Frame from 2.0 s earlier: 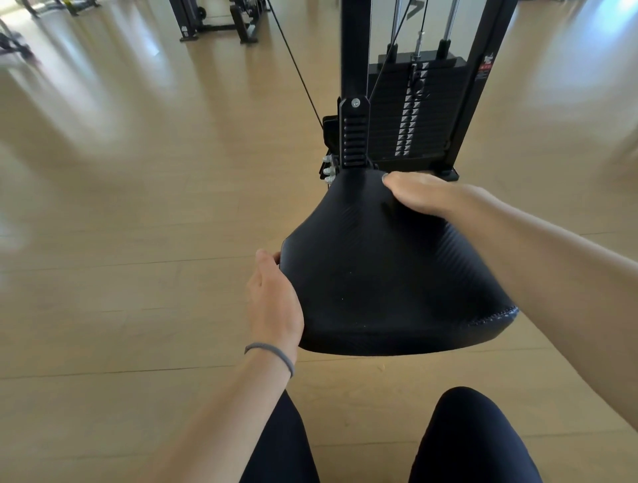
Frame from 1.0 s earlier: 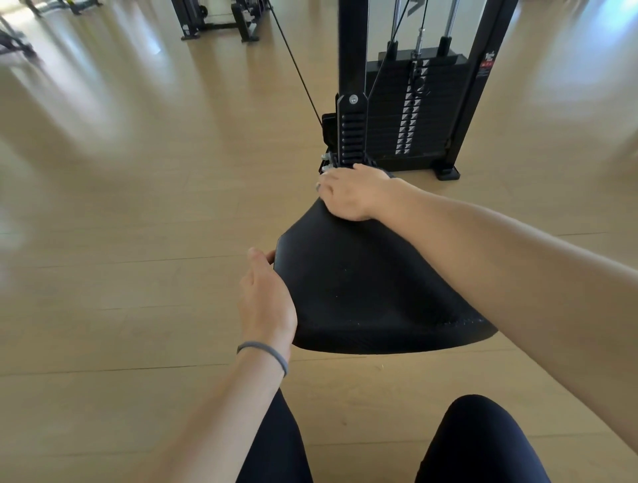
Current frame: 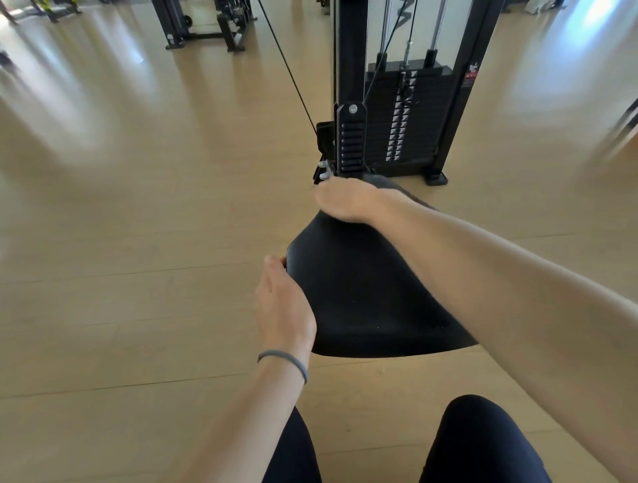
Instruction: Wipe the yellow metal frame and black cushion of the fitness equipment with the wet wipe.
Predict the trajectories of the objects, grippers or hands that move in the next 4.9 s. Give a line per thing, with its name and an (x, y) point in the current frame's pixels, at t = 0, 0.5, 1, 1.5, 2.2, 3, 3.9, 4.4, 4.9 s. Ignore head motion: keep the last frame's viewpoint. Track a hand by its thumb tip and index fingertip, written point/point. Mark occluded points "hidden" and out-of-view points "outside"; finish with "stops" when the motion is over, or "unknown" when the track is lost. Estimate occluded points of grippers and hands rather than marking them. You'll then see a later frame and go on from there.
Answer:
white wet wipe: (356, 211) (289, 256) (310, 273) (357, 222) (343, 167) outside outside outside outside
left hand: (271, 262)/(306, 263) (272, 255)/(310, 268) (291, 272)/(300, 286) (290, 251)/(316, 259) (337, 161)/(336, 167) outside outside unknown
right hand: (325, 193)/(330, 212) (297, 276)/(278, 262) (317, 307)/(302, 300) (374, 230)/(355, 229) (377, 139)/(338, 148) outside outside outside outside

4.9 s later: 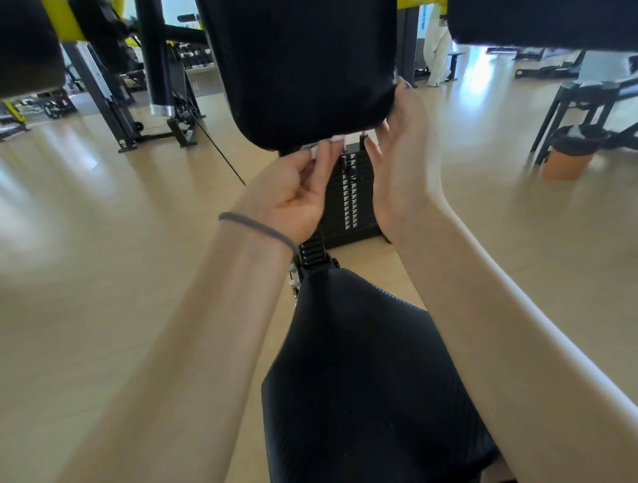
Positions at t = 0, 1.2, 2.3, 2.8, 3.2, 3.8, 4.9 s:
white wet wipe: (327, 142) (284, 309) (416, 449) (409, 474) (406, 480) (515, 396) (446, 324)
left hand: (322, 153)/(330, 149) (283, 301)/(288, 316) (410, 476)/(418, 445) outside/(407, 467) outside/(405, 470) (519, 418)/(513, 413) (443, 327)/(445, 335)
right hand: (382, 94)/(367, 90) (330, 317)/(325, 297) (435, 322)/(428, 348) (451, 320)/(445, 354) (484, 344)/(459, 354) (496, 353)/(456, 373) (450, 303)/(424, 330)

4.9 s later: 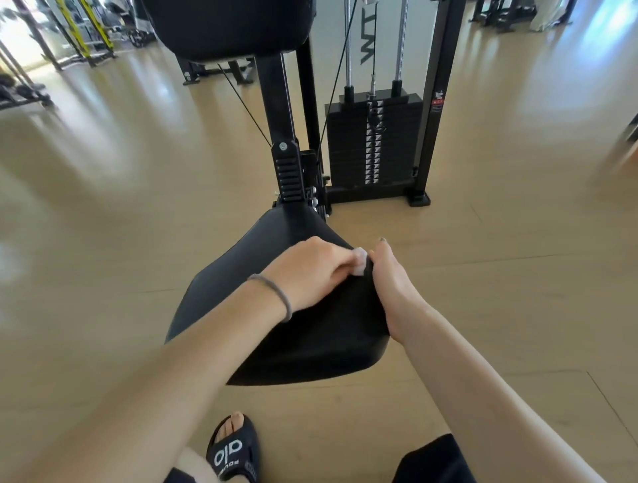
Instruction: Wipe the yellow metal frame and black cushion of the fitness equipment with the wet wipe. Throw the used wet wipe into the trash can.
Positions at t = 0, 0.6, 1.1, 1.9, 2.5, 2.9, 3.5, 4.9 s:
white wet wipe: (359, 261) (268, 222) (305, 213) (214, 284) (262, 276) (260, 280) outside hidden
left hand: (352, 262)/(357, 271) (269, 224)/(271, 231) (301, 215)/(303, 229) (212, 292)/(226, 285) (255, 270)/(265, 285) (251, 282)/(252, 297) outside unknown
right hand: (377, 246)/(349, 268) (326, 204)/(320, 222) (327, 208)/(321, 227) (318, 215)/(325, 231) (319, 217)/(330, 229) (318, 235)/(333, 230) outside unknown

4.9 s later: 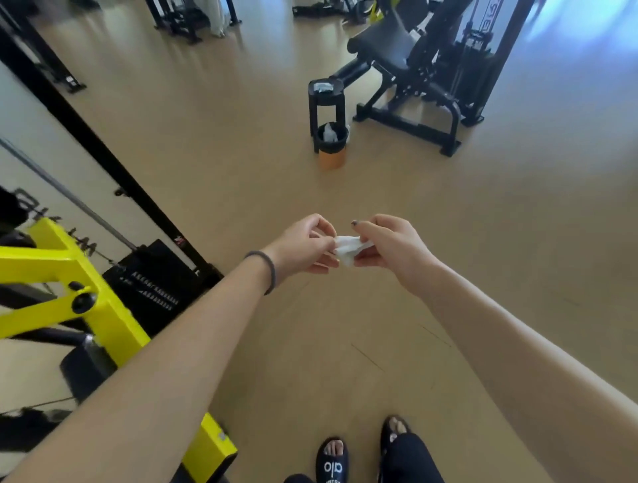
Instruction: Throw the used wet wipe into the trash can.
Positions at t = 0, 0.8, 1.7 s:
white wet wipe: (348, 249) (378, 101) (355, 43)
left hand: (335, 240)/(335, 238) (370, 101)/(369, 95) (340, 40)/(341, 40)
right hand: (354, 225)/(365, 239) (381, 91)/(378, 96) (357, 41)/(355, 41)

